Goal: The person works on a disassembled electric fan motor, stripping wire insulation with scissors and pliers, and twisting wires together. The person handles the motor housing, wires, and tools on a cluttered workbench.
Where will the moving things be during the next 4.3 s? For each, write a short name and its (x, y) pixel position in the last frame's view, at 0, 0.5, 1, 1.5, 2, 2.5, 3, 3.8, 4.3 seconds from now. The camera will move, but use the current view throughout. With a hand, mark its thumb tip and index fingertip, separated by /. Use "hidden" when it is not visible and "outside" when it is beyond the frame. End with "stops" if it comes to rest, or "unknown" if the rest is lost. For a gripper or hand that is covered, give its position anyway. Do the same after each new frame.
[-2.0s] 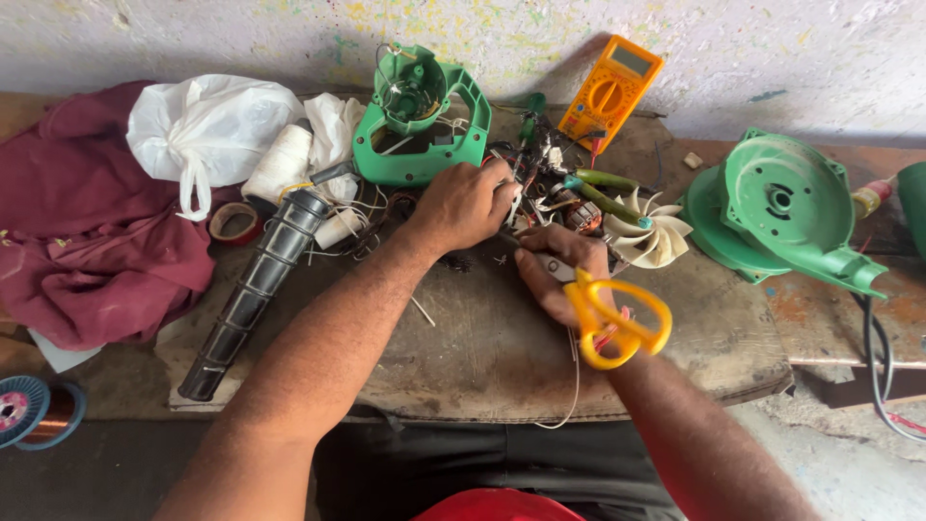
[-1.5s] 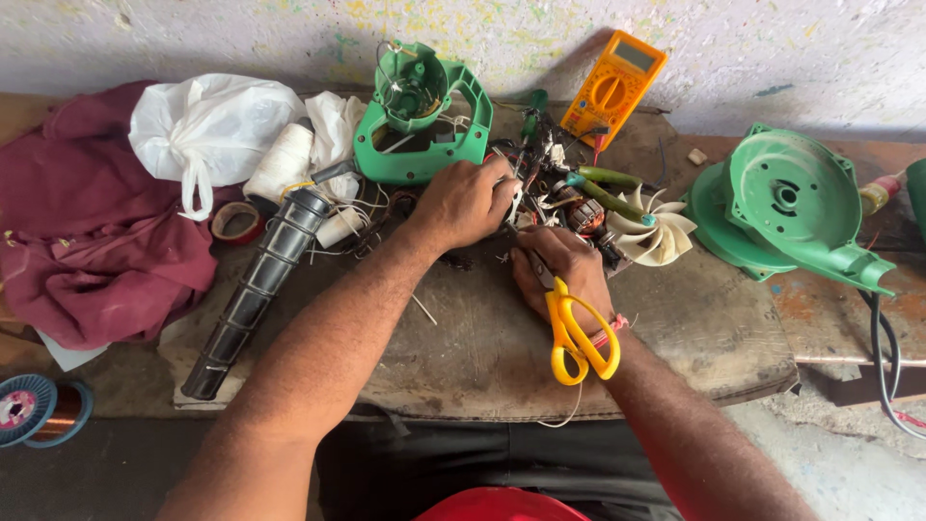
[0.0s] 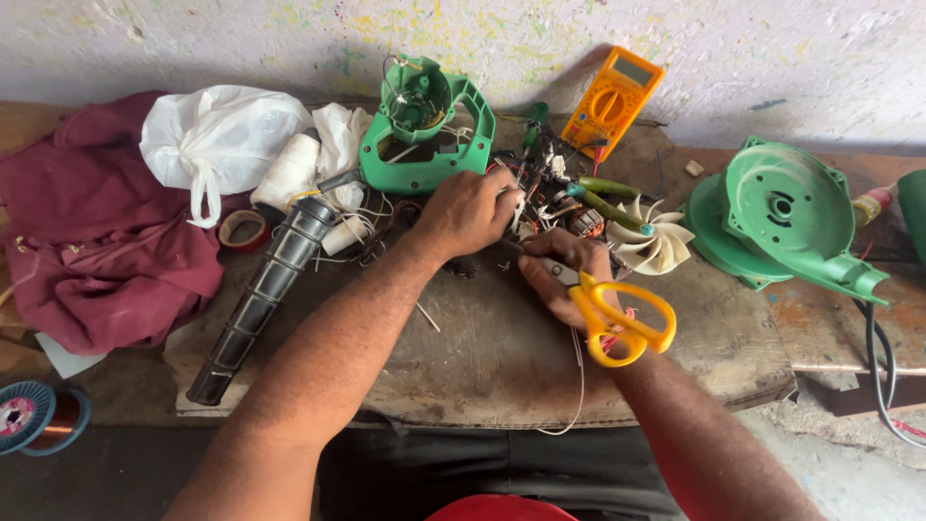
yellow-handled scissors: (593, 297) (608, 295) (613, 297) (598, 298) (597, 293) (591, 310) (612, 285) (581, 313) (568, 325)
right hand: (521, 262)/(523, 249) (546, 255)/(545, 244) (543, 261)/(543, 252) (534, 260)/(540, 247) (523, 264)/(528, 253) (531, 260)/(536, 247) (522, 265)/(521, 250) (514, 274)/(514, 257) (510, 276)/(511, 258)

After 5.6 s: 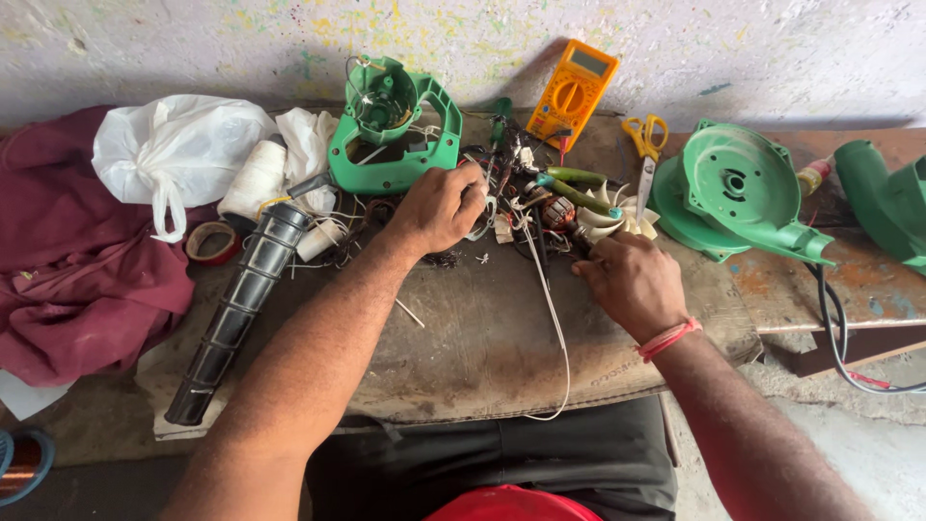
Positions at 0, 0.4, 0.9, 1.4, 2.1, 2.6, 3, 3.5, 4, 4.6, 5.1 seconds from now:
strip of sandpaper: (583, 247) (606, 241) (640, 231) (611, 279) (511, 238) hidden hidden hidden hidden hidden hidden
right hand: (576, 267)/(598, 264) (626, 241)/(636, 251) (683, 224)/(666, 202) (631, 290)/(626, 274) (534, 267)/(517, 241) (483, 251)/(470, 235) (473, 235)/(467, 235) (478, 239)/(469, 233) (479, 244)/(473, 222) (481, 259)/(483, 240) (478, 257)/(479, 246)

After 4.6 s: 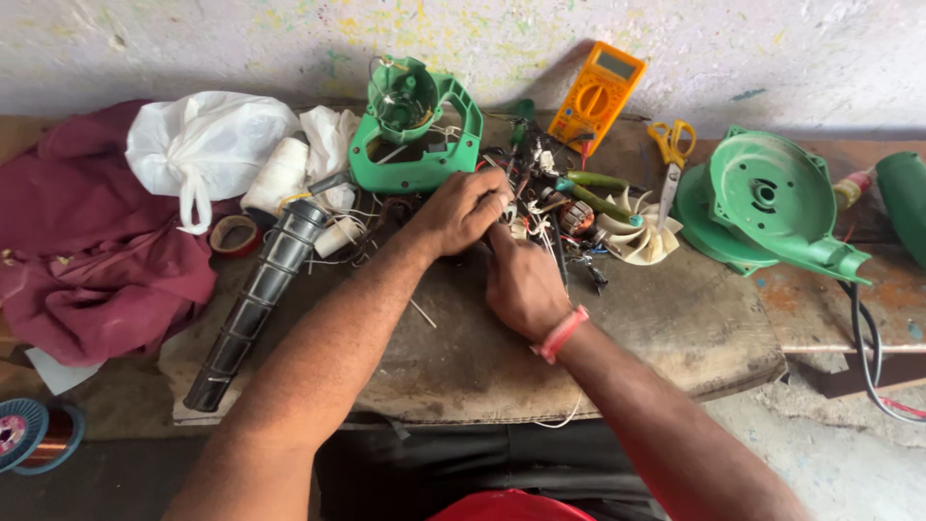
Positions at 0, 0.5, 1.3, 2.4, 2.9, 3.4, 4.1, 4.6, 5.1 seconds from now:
right hand: (497, 264)/(500, 245) (494, 262)/(496, 251) (486, 260)/(488, 246) (499, 254)/(490, 222) (495, 251)/(482, 222) (492, 253)/(481, 224) (496, 248)/(491, 226) stops

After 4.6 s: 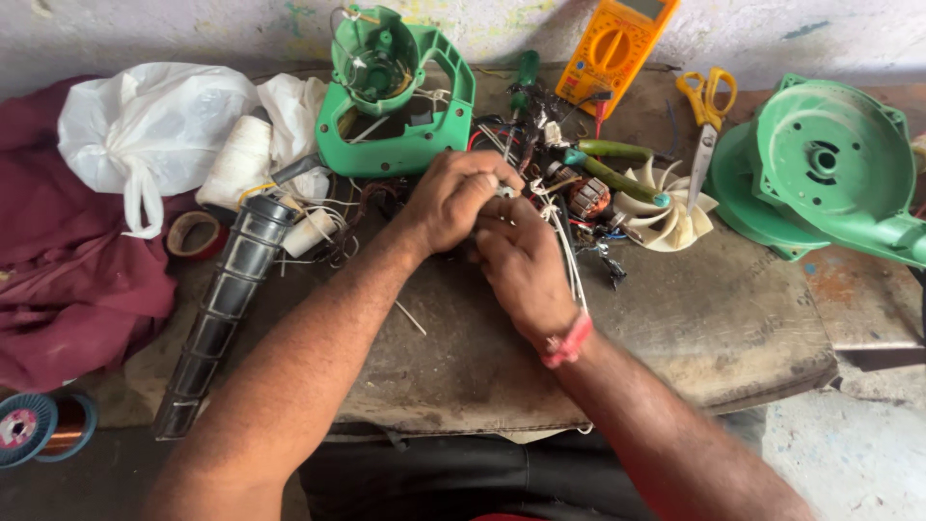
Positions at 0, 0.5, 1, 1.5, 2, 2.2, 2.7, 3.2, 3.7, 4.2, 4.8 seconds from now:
right hand: (485, 240)/(481, 216) (489, 240)/(482, 216) (487, 242)/(481, 216) (493, 244)/(482, 221) (498, 257)/(494, 234) (499, 258)/(494, 234) (495, 244)/(479, 221) (500, 259)/(495, 228) (493, 250)/(482, 228) (498, 239)/(495, 222) (494, 249)/(482, 229)

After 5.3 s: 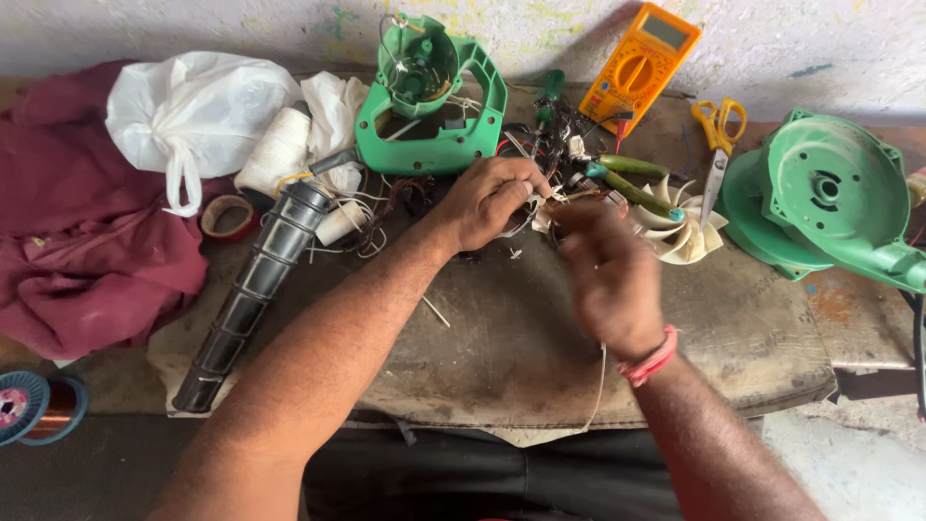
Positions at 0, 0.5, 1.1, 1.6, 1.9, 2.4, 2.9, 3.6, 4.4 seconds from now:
strip of sandpaper: (557, 214) (562, 266) hidden hidden hidden (522, 226) hidden hidden (567, 223)
right hand: (574, 240)/(561, 217) (555, 268)/(551, 259) (532, 263)/(516, 245) (531, 270)/(518, 241) (529, 271)/(515, 245) (527, 262)/(516, 252) (526, 269)/(514, 251) (528, 265)/(518, 256) (599, 226)/(594, 220)

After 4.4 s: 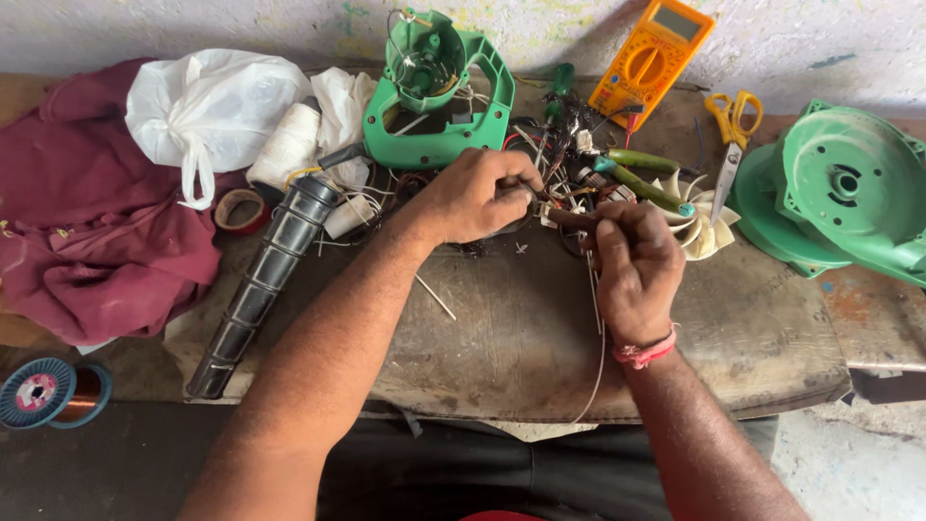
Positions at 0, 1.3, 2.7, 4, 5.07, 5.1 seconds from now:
strip of sandpaper: (573, 220) (517, 212) hidden hidden hidden hidden
left hand: (524, 197)/(533, 188) (524, 170)/(534, 178) (539, 154)/(545, 200) (524, 162)/(548, 197) (531, 178)/(541, 202) (532, 179)/(539, 203)
right hand: (605, 223)/(600, 217) (538, 261)/(524, 235) (527, 253)/(513, 236) (512, 251)/(509, 244) (521, 259)/(506, 252) (521, 259)/(506, 253)

